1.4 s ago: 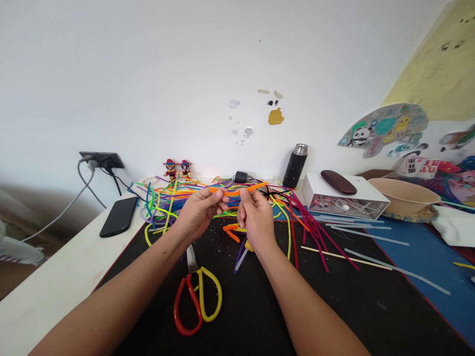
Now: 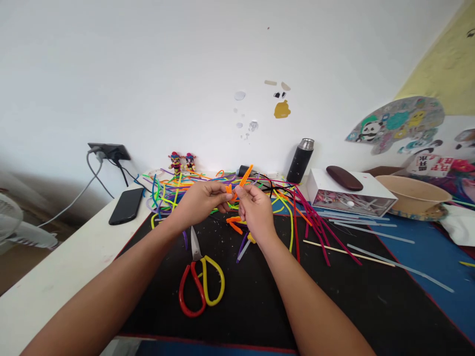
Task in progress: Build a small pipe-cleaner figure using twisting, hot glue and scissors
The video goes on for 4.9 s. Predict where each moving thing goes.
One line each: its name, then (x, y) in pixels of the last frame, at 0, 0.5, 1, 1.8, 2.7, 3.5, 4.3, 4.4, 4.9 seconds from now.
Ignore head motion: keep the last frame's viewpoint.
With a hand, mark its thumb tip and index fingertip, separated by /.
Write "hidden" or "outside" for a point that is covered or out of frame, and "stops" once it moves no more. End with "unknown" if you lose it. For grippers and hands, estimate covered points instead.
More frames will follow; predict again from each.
long orange pipe cleaner: (239, 187) (237, 186) (230, 190) (243, 187) (244, 185) (246, 191) (235, 204) (233, 206) (231, 202)
left hand: (239, 200)/(230, 204) (232, 198)/(227, 210) (222, 200)/(219, 213) (247, 195)/(236, 204) (241, 189)/(235, 191) (248, 197)/(241, 196) (230, 193)/(226, 194) (230, 194)/(226, 196) (224, 192)/(224, 196)
right hand: (237, 184)/(238, 195) (233, 187)/(234, 198) (226, 194)/(227, 203) (242, 182)/(243, 194) (241, 184)/(242, 195) (245, 181)/(246, 193) (247, 179)/(232, 194) (242, 181)/(230, 195) (231, 186)/(222, 205)

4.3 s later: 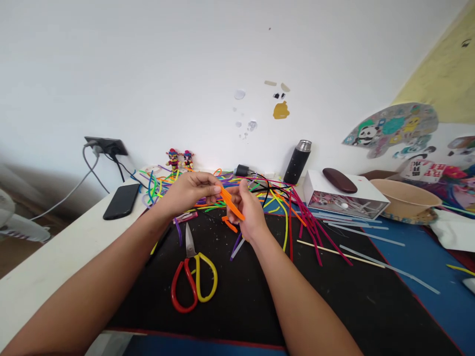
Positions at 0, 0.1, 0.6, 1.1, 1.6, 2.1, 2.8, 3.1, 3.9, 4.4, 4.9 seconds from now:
long orange pipe cleaner: (229, 202) (228, 203) (226, 200) (221, 191) (218, 196) (214, 198) (214, 199) (216, 198) (221, 187) (216, 187) (217, 185)
left hand: (225, 190)/(221, 191) (225, 192)/(221, 193) (220, 190)/(220, 194) (224, 189)/(221, 196) (222, 198)/(215, 205) (218, 199)/(212, 205) (218, 202)/(211, 205) (218, 196)/(212, 202) (223, 192)/(223, 194) (217, 177)/(214, 182) (216, 177)/(214, 179)
right hand: (242, 177)/(227, 192) (237, 179)/(225, 193) (226, 184)/(217, 203) (222, 188)/(219, 203) (217, 191)/(218, 208) (215, 194)/(217, 211) (214, 195)/(214, 213) (215, 195)/(214, 210) (223, 188)/(223, 206) (221, 189)/(218, 202) (219, 192)/(223, 202)

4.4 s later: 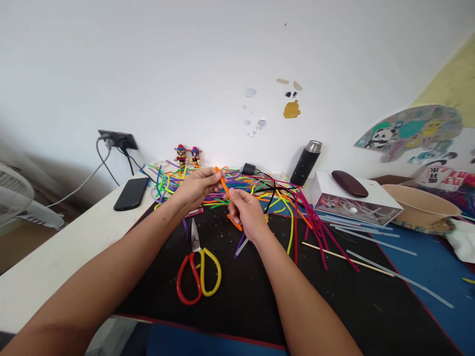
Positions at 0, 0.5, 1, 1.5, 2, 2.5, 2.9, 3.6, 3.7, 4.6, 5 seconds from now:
long orange pipe cleaner: (224, 185) (225, 183) (228, 187) (232, 189) (232, 187) (228, 183) (232, 187) stops
left hand: (226, 175)/(222, 179) (225, 174)/(222, 177) (229, 184)/(226, 186) (236, 191)/(231, 186) (235, 193)/(233, 188) (233, 183)/(225, 184) (233, 187)/(228, 189) (235, 188)/(229, 190) stops
right hand: (230, 186)/(226, 199) (227, 190)/(230, 200) (235, 186)/(238, 197) (236, 185)/(238, 194) (233, 187)/(236, 197) (233, 186)/(232, 196) (236, 184)/(235, 201) (236, 184)/(232, 200) (237, 184)/(232, 199) (244, 181)/(238, 201) (237, 185)/(231, 201)

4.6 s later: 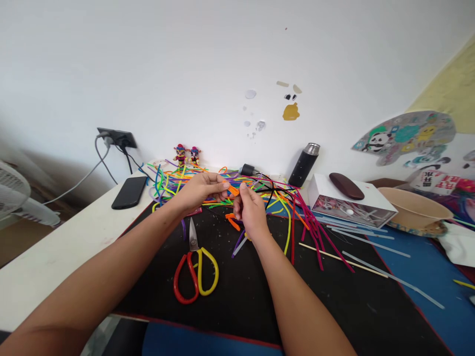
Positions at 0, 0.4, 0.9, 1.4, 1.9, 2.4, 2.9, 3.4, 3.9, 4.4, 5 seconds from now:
long orange pipe cleaner: (233, 191) (231, 190) (231, 191) (232, 192) (232, 192) (232, 193) (231, 193) (231, 193) (231, 193) (234, 189) (237, 170)
left hand: (234, 189)/(226, 191) (234, 191)/(226, 192) (234, 191)/(226, 193) (235, 192)/(226, 195) (235, 192)/(227, 195) (235, 194)/(227, 196) (235, 194)/(228, 195) (235, 192)/(227, 195) (235, 192)/(227, 196) (238, 191)/(229, 193) (234, 165)/(228, 171)
right hand: (242, 182)/(236, 201) (236, 185)/(230, 202) (236, 186)/(231, 204) (237, 186)/(232, 205) (236, 186)/(232, 204) (236, 186)/(232, 204) (236, 187)/(233, 204) (236, 187)/(234, 205) (235, 187)/(234, 205) (237, 183)/(235, 202) (259, 175)/(254, 192)

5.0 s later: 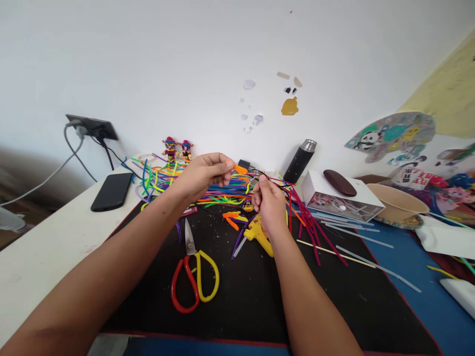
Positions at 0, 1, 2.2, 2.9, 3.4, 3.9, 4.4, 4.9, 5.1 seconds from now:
long orange pipe cleaner: (240, 169) (248, 183) (241, 184) (240, 184) (238, 184) (235, 185) (226, 179) stops
folded orange pipe cleaner piece: (232, 215) (232, 215) (232, 215) (227, 187) (233, 186) (232, 188) (223, 178) (223, 182) (225, 183)
left hand: (238, 165)/(229, 170) (249, 176)/(237, 183) (237, 199)/(231, 198) (233, 187)/(226, 189) (240, 194)/(235, 188) (239, 195)/(234, 191) (232, 181)/(225, 183) stops
right hand: (262, 174)/(256, 192) (265, 173)/(258, 191) (239, 183)/(241, 195) (238, 185)/(240, 197) (236, 188)/(236, 197) (234, 189)/(235, 199) (235, 191)/(234, 200) (229, 221)/(231, 223) (227, 221)/(228, 224)

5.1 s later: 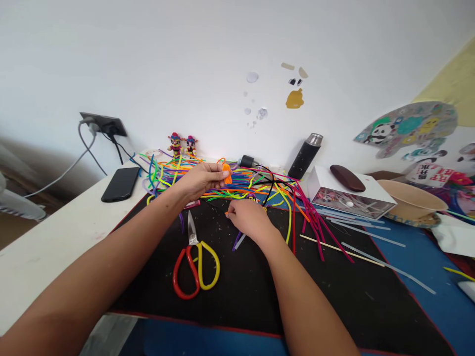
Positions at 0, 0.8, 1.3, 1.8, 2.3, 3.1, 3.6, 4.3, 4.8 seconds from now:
long orange pipe cleaner: (227, 174) (233, 182) (237, 183) (235, 183) (238, 182) (228, 178) (232, 186) (215, 169) (234, 189)
folded orange pipe cleaner piece: (225, 174) (231, 181) (235, 182) (233, 182) (235, 181) (225, 177) (230, 185) (213, 168) (232, 188)
folded orange pipe cleaner piece: (231, 208) (237, 185) (240, 188) (238, 188) (240, 184) (230, 179) (235, 187) (217, 170) (236, 190)
left hand: (232, 175)/(226, 178) (237, 187)/(233, 184) (242, 187)/(238, 189) (245, 191)/(236, 191) (248, 191)/(236, 191) (235, 183)/(227, 185) (237, 190)/(227, 193) (222, 172)/(216, 175) (240, 191)/(231, 194)
right hand: (229, 214)/(230, 217) (237, 178)/(238, 183) (239, 176)/(240, 183) (238, 178)/(241, 185) (243, 175)/(245, 186) (252, 171)/(252, 183) (248, 172)/(248, 185) (248, 172)/(249, 184) (278, 160)/(274, 176)

